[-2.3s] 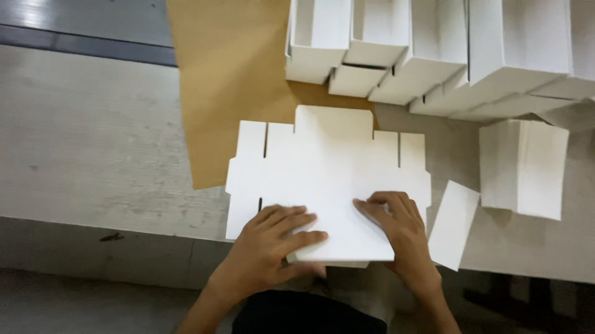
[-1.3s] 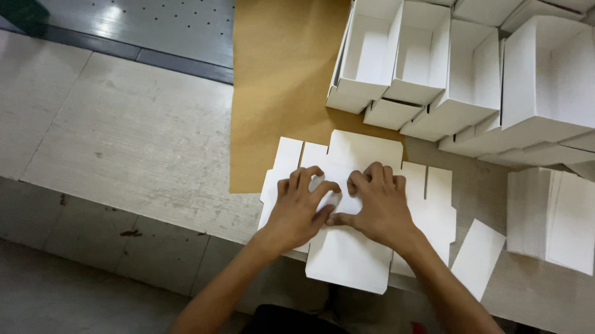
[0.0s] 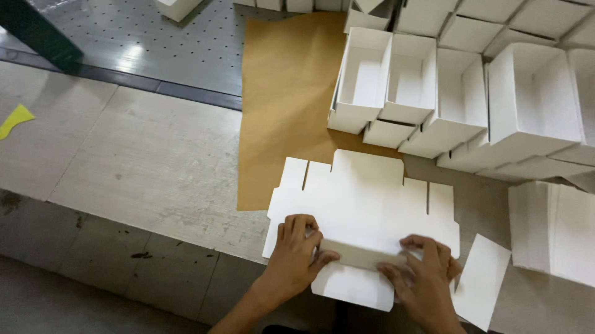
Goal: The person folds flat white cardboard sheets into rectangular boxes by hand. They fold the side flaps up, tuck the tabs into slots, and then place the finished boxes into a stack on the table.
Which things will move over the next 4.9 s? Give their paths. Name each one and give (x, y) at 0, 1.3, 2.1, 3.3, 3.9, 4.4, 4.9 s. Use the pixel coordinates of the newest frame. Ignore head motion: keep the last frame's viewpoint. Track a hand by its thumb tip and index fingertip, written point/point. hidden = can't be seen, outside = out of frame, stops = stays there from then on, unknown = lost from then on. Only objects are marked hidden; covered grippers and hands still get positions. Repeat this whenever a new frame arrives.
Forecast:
white cardboard box blank: (363, 215) (362, 219) (363, 219) (365, 212) (388, 212) (383, 235) (365, 226)
left hand: (341, 256)/(317, 246) (342, 254)/(352, 237) (345, 228)/(358, 207) (334, 231)/(347, 230) (328, 213)/(333, 211) (347, 271)/(376, 261) (307, 261)/(340, 249)
right hand: (380, 270)/(392, 259) (358, 274)/(372, 243) (382, 234)/(374, 215) (395, 265)/(409, 230) outside/(425, 307) (357, 328)/(342, 307) (383, 328)/(350, 277)

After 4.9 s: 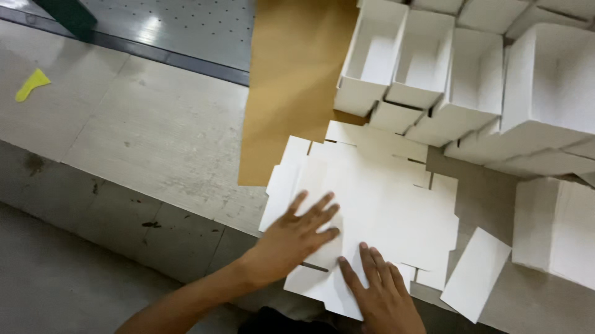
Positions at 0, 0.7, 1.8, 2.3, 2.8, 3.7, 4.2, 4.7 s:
white cardboard box blank: (363, 212) (358, 202) (369, 201) (362, 198) (362, 197) (363, 194) (364, 199) (375, 248)
left hand: (301, 240)/(334, 231) (332, 231)/(347, 180) (320, 274)/(335, 257) (335, 245)/(347, 216) (345, 233)/(346, 227) (336, 246)/(344, 236) (353, 269)/(345, 239) (298, 297)/(301, 297)
right hand: (371, 312)/(343, 260) (364, 233)/(365, 184) (375, 286)/(367, 275) (356, 248)/(381, 220) (355, 250)/(362, 233) (348, 249)/(356, 240) (377, 266)/(387, 246) (436, 287)/(449, 265)

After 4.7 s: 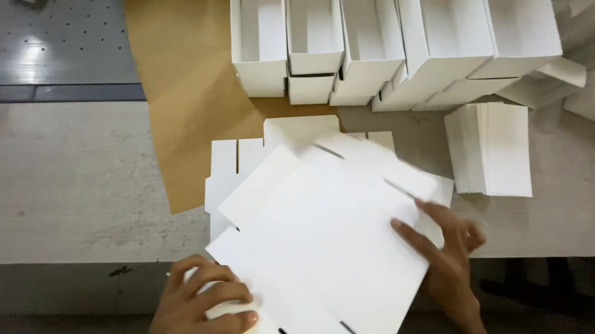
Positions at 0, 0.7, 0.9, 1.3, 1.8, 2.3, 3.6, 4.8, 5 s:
white cardboard box blank: (325, 232) (314, 199) (317, 194) (314, 196) (314, 185) (308, 187) stops
left hand: (254, 320)/(259, 319) (290, 308)/(295, 215) (290, 291)/(292, 212) (278, 260)/(285, 220) (287, 211)/(272, 193) (287, 211)/(283, 190) (288, 216)/(267, 195) (282, 211)/(290, 215) (293, 216)/(293, 212)
right hand: (396, 243)/(400, 222) (361, 257)/(340, 217) (367, 230)/(345, 203) (359, 243)/(344, 211) (338, 207)/(360, 187) (293, 218)/(305, 183) (329, 213)/(348, 181) (342, 220)/(323, 198) (353, 228)/(322, 200)

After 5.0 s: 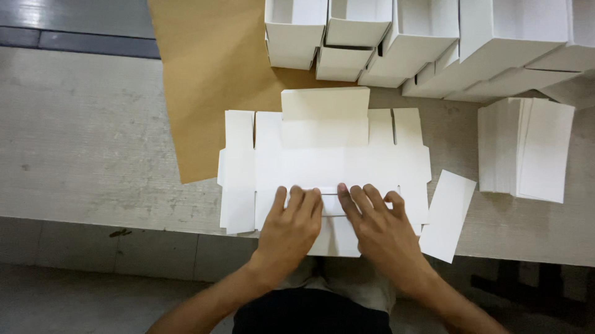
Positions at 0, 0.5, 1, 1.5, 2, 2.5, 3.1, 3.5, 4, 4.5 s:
white cardboard box blank: (325, 170) (326, 170) (323, 178) (333, 196) (341, 194) (337, 174) (335, 170) (335, 172) (336, 170) (342, 177)
small white rectangular card: (448, 216) (448, 216) (448, 216) (448, 216) (448, 216) (448, 216) (448, 216) (440, 220) (465, 194) (465, 194)
left hand: (313, 200)/(312, 196) (299, 211)/(313, 192) (268, 226)/(303, 227) (250, 161)/(278, 155) (280, 187)/(277, 170) (337, 225)/(310, 182) (309, 204)/(310, 154) (309, 204)/(308, 156) (311, 201)/(310, 169) (327, 263)/(330, 247)
right hand: (372, 219)/(343, 187) (367, 218)/(368, 186) (427, 232)/(420, 189) (409, 286)/(380, 248) (359, 309)/(330, 248) (346, 238)/(337, 214) (317, 221)/(327, 156) (359, 216)/(370, 143) (411, 233)/(435, 198) (381, 260)/(363, 253)

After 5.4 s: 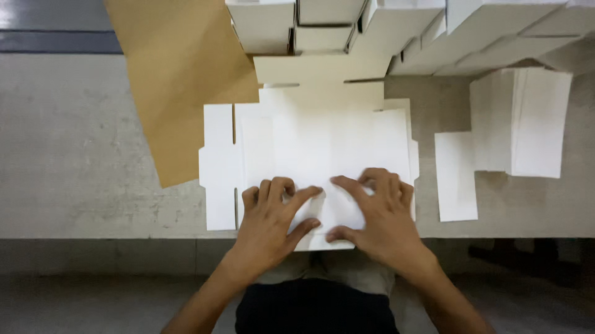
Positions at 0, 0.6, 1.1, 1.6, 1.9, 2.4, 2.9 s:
white cardboard box blank: (324, 160) (323, 160) (324, 161) (316, 192) (331, 204) (331, 191) (329, 192)
left hand: (316, 222)/(316, 190) (306, 208)/(313, 213) (321, 233)/(318, 208) (289, 219)/(276, 191) (261, 200)/(263, 172) (278, 205)/(293, 203) (285, 227)/(275, 214)
right hand: (328, 238)/(333, 181) (341, 227)/(330, 209) (334, 244)/(332, 223) (369, 255)/(357, 263) (411, 221)/(381, 223) (385, 199)/(368, 200) (387, 233)/(367, 212)

